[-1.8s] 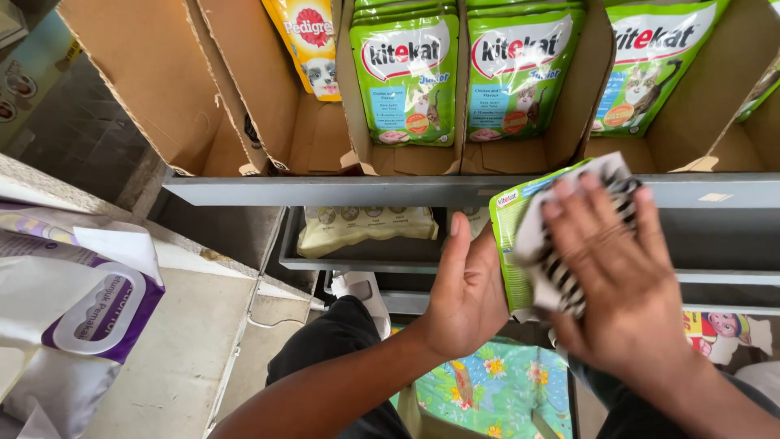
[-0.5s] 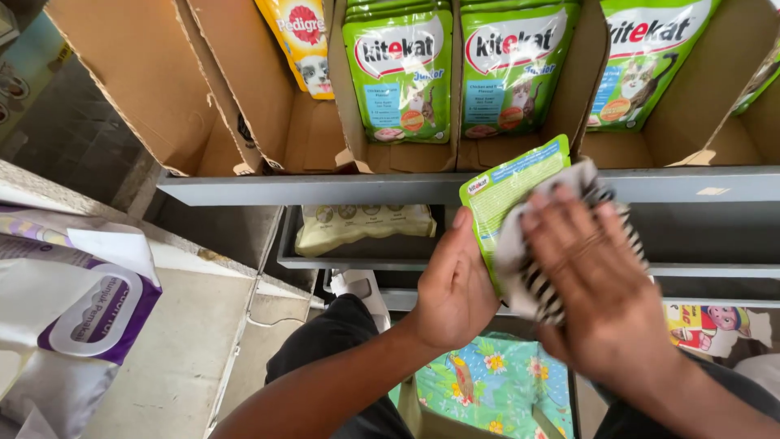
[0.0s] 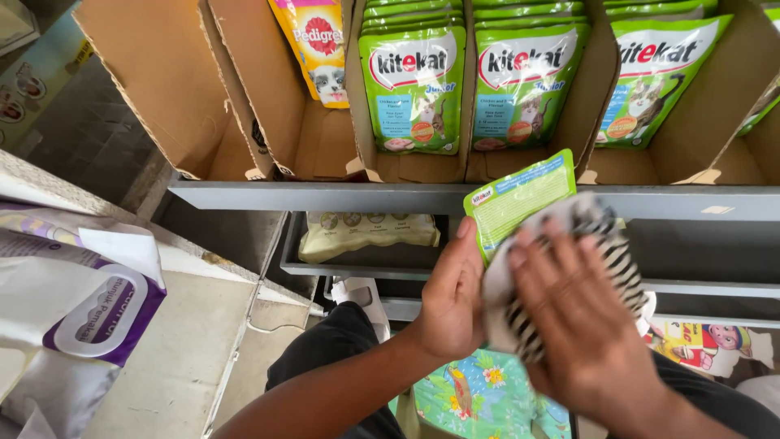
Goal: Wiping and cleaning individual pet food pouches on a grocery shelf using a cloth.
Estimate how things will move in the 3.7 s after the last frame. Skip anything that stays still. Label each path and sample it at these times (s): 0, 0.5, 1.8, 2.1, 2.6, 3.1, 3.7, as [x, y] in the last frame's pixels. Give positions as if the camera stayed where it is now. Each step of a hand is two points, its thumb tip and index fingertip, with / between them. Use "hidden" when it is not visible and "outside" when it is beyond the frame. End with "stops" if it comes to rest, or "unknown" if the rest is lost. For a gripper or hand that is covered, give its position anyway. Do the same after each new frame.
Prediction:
striped black and white cloth: [561, 274] [549, 265] [529, 280] [521, 300] [537, 293] [521, 306] [534, 306]
green Kitekat pouch: [526, 226] [518, 215] [492, 196] [493, 197] [479, 196] stops
left hand: [473, 244]/[506, 209] [463, 219]/[523, 201] [449, 214]/[485, 189] [443, 213]/[481, 190] [433, 205]/[479, 175] [431, 205]/[470, 175] [431, 207]/[471, 179]
right hand: [525, 330]/[515, 249] [530, 335]/[516, 246] [509, 338]/[493, 263] [513, 355]/[492, 279] [522, 345]/[528, 250] [519, 347]/[524, 257] [527, 343]/[529, 252]

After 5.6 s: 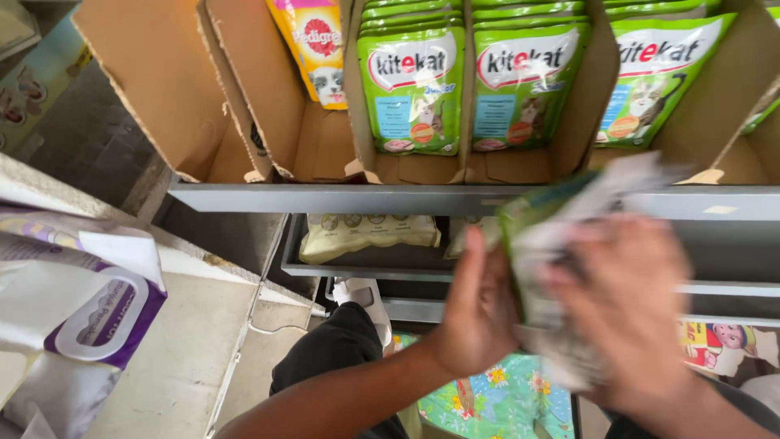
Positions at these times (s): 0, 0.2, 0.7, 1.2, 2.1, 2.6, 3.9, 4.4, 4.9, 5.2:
striped black and white cloth: [579, 262] [560, 261] [629, 315] [619, 335] [649, 231] [648, 238] hidden hidden hidden hidden
green Kitekat pouch: [536, 238] [552, 235] [595, 229] [580, 247] outside outside [774, 76] stops
green Kitekat pouch: hidden hidden hidden hidden outside outside outside outside outside [710, 183]
left hand: [468, 231]/[554, 209] [464, 235]/[561, 222] [507, 268]/[555, 173] [539, 244]/[526, 160] outside outside outside outside outside [718, 143]/[732, 134]
right hand: [590, 292]/[608, 236] [524, 333]/[519, 248] [588, 311]/[605, 241] [617, 308]/[600, 276] [653, 258]/[678, 172] [653, 264]/[679, 168] [665, 259]/[671, 219] [676, 257]/[700, 172] [652, 253]/[662, 200] [626, 268]/[633, 244]

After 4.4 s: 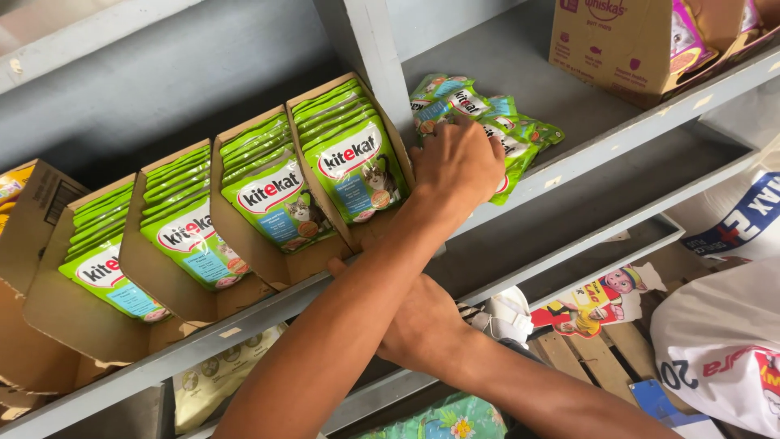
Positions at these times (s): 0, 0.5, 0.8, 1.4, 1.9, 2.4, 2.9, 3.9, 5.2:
striped black and white cloth: hidden hidden hidden [419, 263] [285, 341] [274, 351] [266, 345] [293, 340] [293, 336]
green Kitekat pouch: [490, 140] [479, 145] [323, 270] [300, 319] [264, 319] [262, 316] [262, 319] [271, 339] [264, 348]
left hand: [496, 137]/[465, 144] [464, 154]/[446, 123] [284, 257]/[314, 236] [242, 311]/[291, 276] [211, 340]/[285, 300] [211, 341]/[272, 310] [208, 346]/[268, 314] [206, 356]/[281, 306] [199, 361]/[274, 307]
right hand: [353, 319]/[330, 259] [357, 316]/[340, 277] [380, 322]/[377, 301] [406, 335]/[396, 302] [276, 397]/[251, 329] [263, 413]/[245, 334] [249, 403]/[246, 333] [289, 407]/[254, 332] [291, 404]/[257, 323]

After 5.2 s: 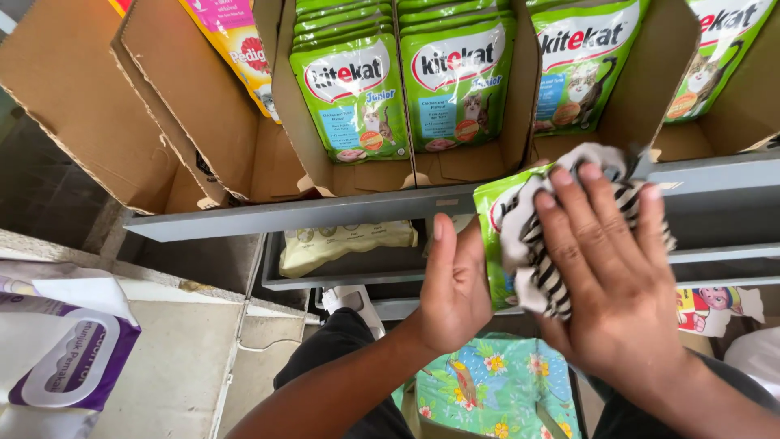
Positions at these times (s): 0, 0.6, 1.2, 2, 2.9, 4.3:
striped black and white cloth: [573, 232] [558, 225] [553, 252] [572, 226] [547, 251] [545, 229]
green Kitekat pouch: [506, 232] [498, 231] [496, 213] [504, 236] [502, 216] [495, 231]
left hand: [442, 220]/[542, 188] [447, 220]/[519, 194] [464, 229]/[529, 214] [448, 215]/[545, 191] [437, 215]/[521, 195] [439, 207]/[528, 191]
right hand: [523, 304]/[537, 200] [526, 299]/[521, 202] [520, 320]/[502, 227] [531, 302]/[529, 201] [518, 323]/[504, 228] [523, 307]/[510, 206]

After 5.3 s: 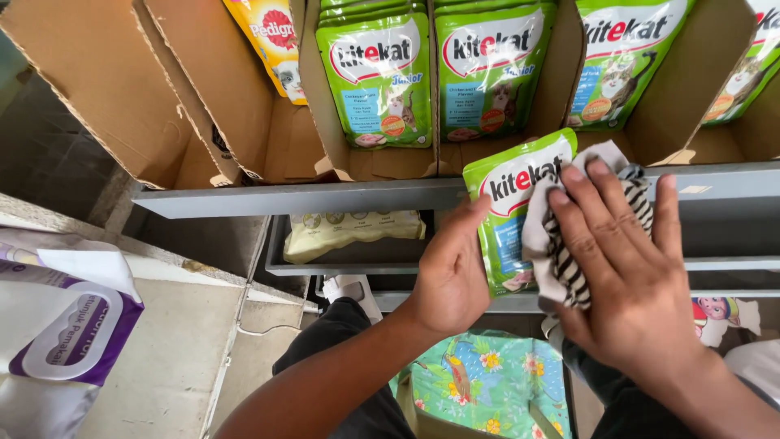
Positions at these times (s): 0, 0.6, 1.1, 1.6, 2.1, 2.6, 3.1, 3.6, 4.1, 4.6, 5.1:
striped black and white cloth: [583, 229] [581, 233] [576, 251] [559, 233] [557, 263] [560, 251] [577, 231] [549, 263] [562, 246] [543, 254] [560, 239]
green Kitekat pouch: [524, 212] [522, 199] [523, 201] [531, 205] [541, 205] [530, 190] [524, 198] [523, 193] [521, 190] [512, 183] [501, 187]
left hand: [475, 208]/[523, 183] [481, 203]/[512, 184] [482, 199]/[521, 182] [462, 193]/[556, 183] [491, 218]/[536, 204] [496, 206]/[524, 168] [462, 199]/[531, 169] [452, 200]/[511, 172] [462, 207]/[519, 173] [452, 203]/[509, 174] [435, 194]/[502, 148]
right hand: [542, 302]/[549, 203] [559, 297]/[581, 194] [545, 307]/[547, 212] [545, 310]/[525, 216] [525, 319]/[512, 236] [517, 309]/[499, 257] [536, 309]/[538, 212] [519, 321]/[513, 238] [533, 319]/[521, 225] [526, 322]/[501, 243] [530, 317]/[533, 220]

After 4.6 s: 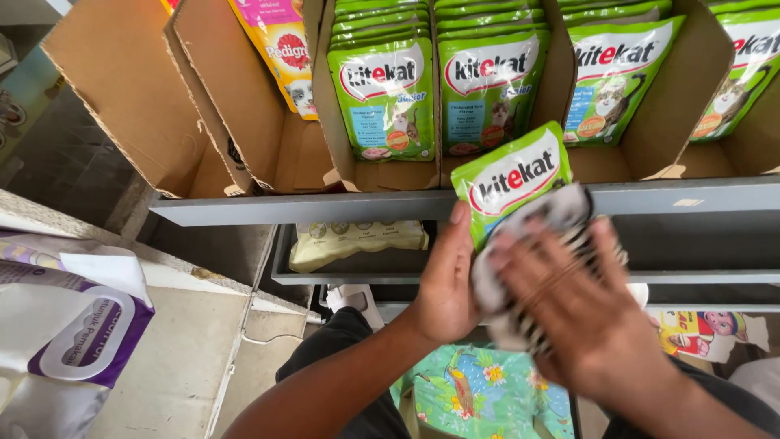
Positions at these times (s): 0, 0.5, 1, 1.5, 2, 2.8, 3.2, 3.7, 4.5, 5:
striped black and white cloth: [546, 266] [562, 251] [534, 284] [550, 261] [526, 281] [637, 257] [511, 303] [538, 282] [708, 243] [581, 264]
green Kitekat pouch: [516, 198] [505, 201] [509, 192] [510, 197] [501, 192] [491, 196] [482, 188] [483, 193] [500, 195] [534, 219]
left hand: [457, 216]/[512, 189] [441, 207]/[505, 164] [454, 237]/[471, 199] [458, 225]/[499, 188] [441, 209]/[488, 170] [432, 195]/[498, 138] [430, 193]/[495, 142] [427, 194]/[492, 148] [445, 196]/[511, 147] [477, 232]/[572, 220]
right hand: [529, 334]/[505, 255] [533, 328]/[535, 233] [513, 346]/[487, 269] [531, 332]/[516, 241] [510, 344]/[495, 262] [633, 270]/[660, 185] [518, 337]/[504, 271] [538, 328]/[530, 254] [661, 300]/[711, 203] [534, 324]/[550, 236]

